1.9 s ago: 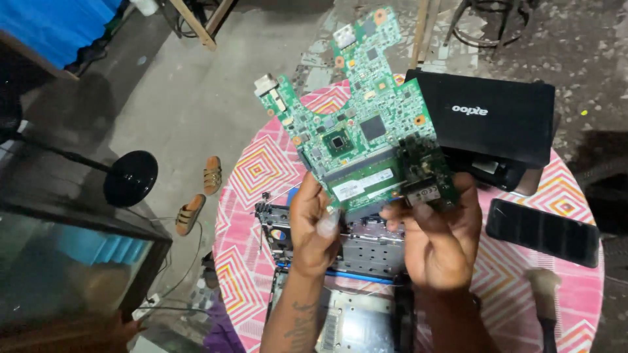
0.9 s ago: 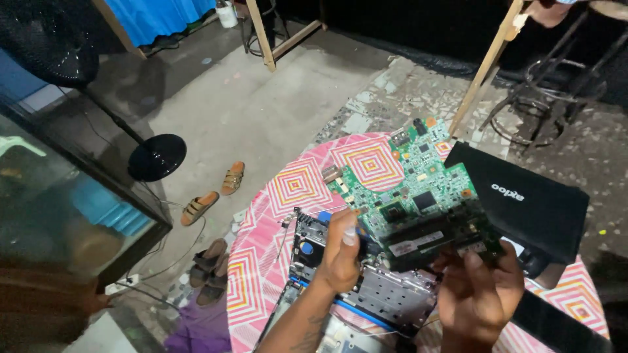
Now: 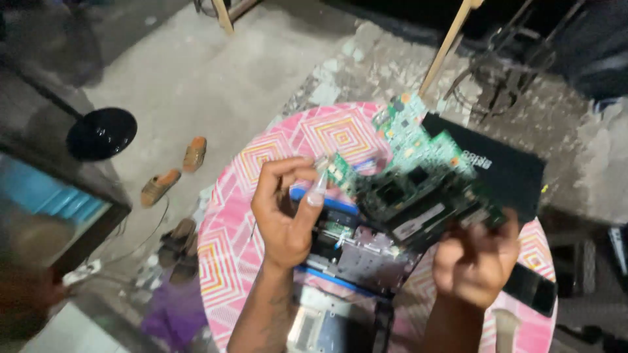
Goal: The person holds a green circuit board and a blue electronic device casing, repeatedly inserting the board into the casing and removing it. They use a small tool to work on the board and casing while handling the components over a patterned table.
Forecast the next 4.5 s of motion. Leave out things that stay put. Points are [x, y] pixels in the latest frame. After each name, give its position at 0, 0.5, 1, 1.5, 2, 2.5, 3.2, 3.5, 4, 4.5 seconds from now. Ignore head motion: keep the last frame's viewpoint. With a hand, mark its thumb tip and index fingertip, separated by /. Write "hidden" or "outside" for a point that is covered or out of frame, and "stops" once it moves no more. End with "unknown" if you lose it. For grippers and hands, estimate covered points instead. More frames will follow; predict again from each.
green circuit board: [417, 186] [370, 243] [330, 290] [296, 331] [294, 328] stops
black laptop bottom casing: [339, 322] [339, 322] [314, 334] [309, 333] stops
left hand: [316, 192]/[307, 165] [246, 267]/[270, 225] [200, 346]/[218, 323] [203, 351]/[222, 326] [197, 348]/[223, 329] [197, 347]/[226, 329] [196, 348]/[228, 331] [197, 347]/[228, 330] stops

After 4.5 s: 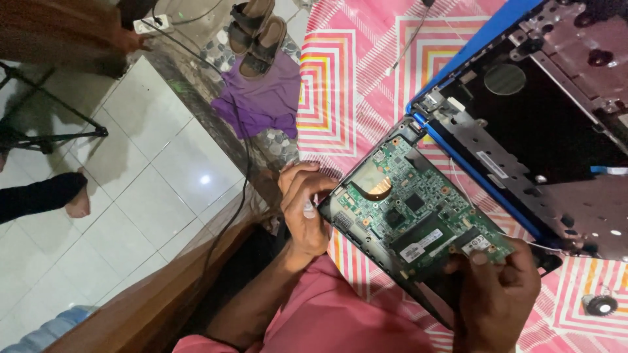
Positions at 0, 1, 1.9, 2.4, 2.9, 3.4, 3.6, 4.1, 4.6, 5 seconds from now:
green circuit board: [418, 210] [413, 207] [409, 209] [420, 207] [423, 201] [424, 200] [425, 199] [426, 201] [432, 210] [471, 269]
left hand: [307, 207]/[336, 185] [319, 211]/[345, 191] [321, 207]/[340, 198] [317, 211]/[335, 186] [326, 212]/[347, 180] [320, 208]/[340, 184] [320, 208]/[340, 185] [337, 229]/[348, 183] [317, 234]/[334, 183] [385, 294]/[411, 183]
right hand: [475, 247]/[480, 242] [467, 240]/[484, 215] [464, 238]/[475, 211] [486, 244]/[497, 231] [485, 229]/[493, 215] [483, 227]/[492, 213] [485, 227]/[493, 212] [488, 231]/[496, 214] [491, 240]/[495, 225] [529, 269]/[506, 252]

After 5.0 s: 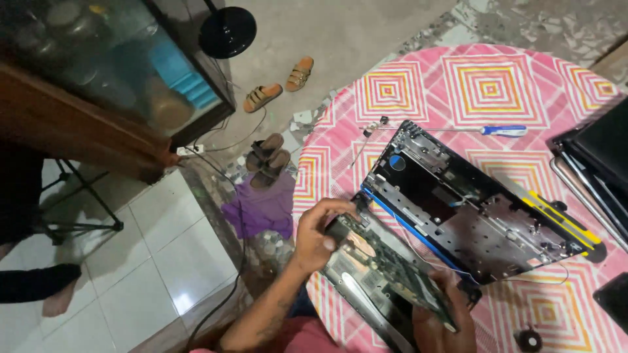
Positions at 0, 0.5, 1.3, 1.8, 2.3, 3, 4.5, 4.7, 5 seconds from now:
green circuit board: [394, 267] [381, 262] [386, 271] [409, 280] [413, 283] [406, 285] [399, 294] [310, 217] [284, 170]
black laptop bottom casing: [392, 279] [392, 279] [392, 279] [392, 269] [394, 269] [381, 259] [391, 272] stops
left hand: [329, 243]/[348, 204] [345, 219]/[318, 233] [295, 204]/[320, 203] [288, 198]/[309, 200] [299, 203]/[311, 202] [291, 195]/[313, 202] [415, 283]/[415, 280] [331, 232]/[312, 224] [270, 164]/[270, 152]
right hand: [443, 283]/[429, 274] [398, 322]/[400, 307] [397, 305]/[399, 313] [406, 314]/[409, 318] [412, 317]/[418, 320] [408, 320]/[414, 327] outside/[435, 344] [490, 341]/[481, 336] [466, 321]/[471, 313]

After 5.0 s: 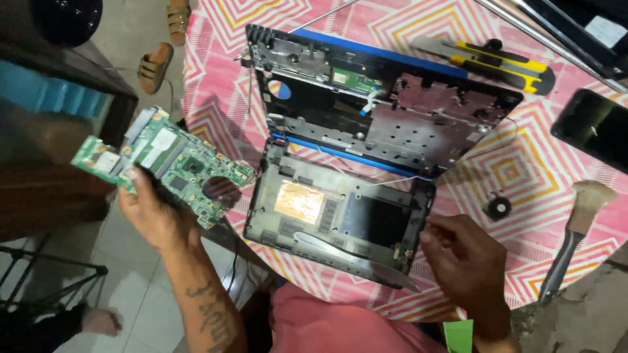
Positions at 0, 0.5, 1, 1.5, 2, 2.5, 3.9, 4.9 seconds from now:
green circuit board: [172, 165] [197, 153] [224, 144] [235, 139] [230, 133] [233, 142] stops
blue laptop screen with hinged palmrest: [378, 103] [394, 101] [444, 131] [455, 155] [448, 144] [433, 146] [410, 140] [425, 195]
flat metal knife-like pry tool: [353, 260] [353, 260] [353, 260] [353, 260] [353, 260] [353, 260] [459, 264] [432, 285]
left hand: [134, 172]/[134, 155] [158, 146]/[148, 135] [197, 138]/[166, 126] [213, 135]/[179, 118] [207, 131]/[182, 117] [167, 148]/[170, 137] [193, 149]/[205, 142] [289, 219]/[323, 220]
right hand: [429, 235]/[432, 226] [472, 148]/[472, 144] [548, 160]/[545, 183] [564, 224]/[566, 194] [552, 206]/[550, 196] [568, 211]/[573, 196] [496, 301]/[499, 303] [410, 265]/[416, 254]

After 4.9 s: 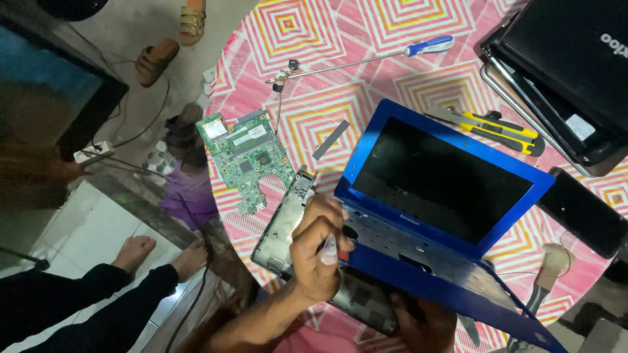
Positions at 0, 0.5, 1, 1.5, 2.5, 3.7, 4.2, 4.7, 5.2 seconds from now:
blue laptop screen with hinged palmrest: [432, 235] [428, 225] [432, 226] [404, 265] [397, 268] [455, 141] [454, 139] stops
left hand: [329, 247]/[347, 249] [320, 266]/[343, 234] [305, 292]/[334, 260] [305, 265]/[313, 232] [320, 270]/[323, 262] [361, 192]/[354, 125] [318, 206]/[320, 178] [209, 131]/[188, 123] [188, 137]/[174, 140]

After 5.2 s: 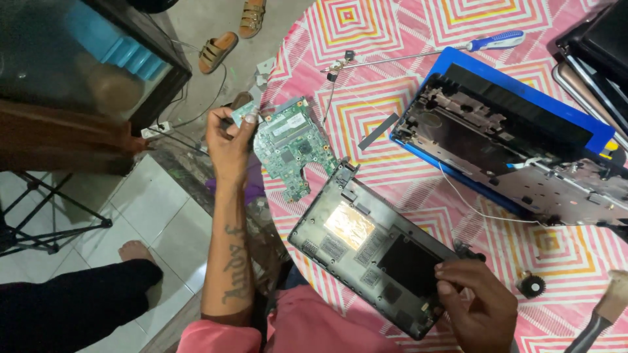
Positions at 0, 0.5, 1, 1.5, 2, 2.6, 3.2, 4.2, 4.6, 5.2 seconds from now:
green circuit board: [290, 145] [275, 148] [403, 238] [396, 252] [370, 247] [377, 250] [392, 247] [424, 259] [433, 286] [406, 260]
black laptop bottom casing: [383, 250] [383, 250] [383, 250] [383, 250] [392, 245] [402, 254] [410, 257] [377, 252] stops
left hand: [247, 116]/[235, 118] [222, 134]/[212, 132] [352, 210]/[348, 197] [345, 255]/[337, 224] [298, 256]/[287, 226] [291, 248]/[299, 226] [292, 251]/[309, 234] [343, 269]/[355, 268] [339, 253]/[345, 246] [337, 211]/[364, 221]
right hand: [442, 282]/[439, 278] [419, 277]/[416, 261] [411, 276]/[418, 266] [417, 287]/[419, 279] [394, 280]/[398, 279] [390, 284]/[402, 287] [401, 302]/[412, 292] [462, 299]/[467, 269] [490, 323]/[466, 299] [437, 305]/[432, 288]

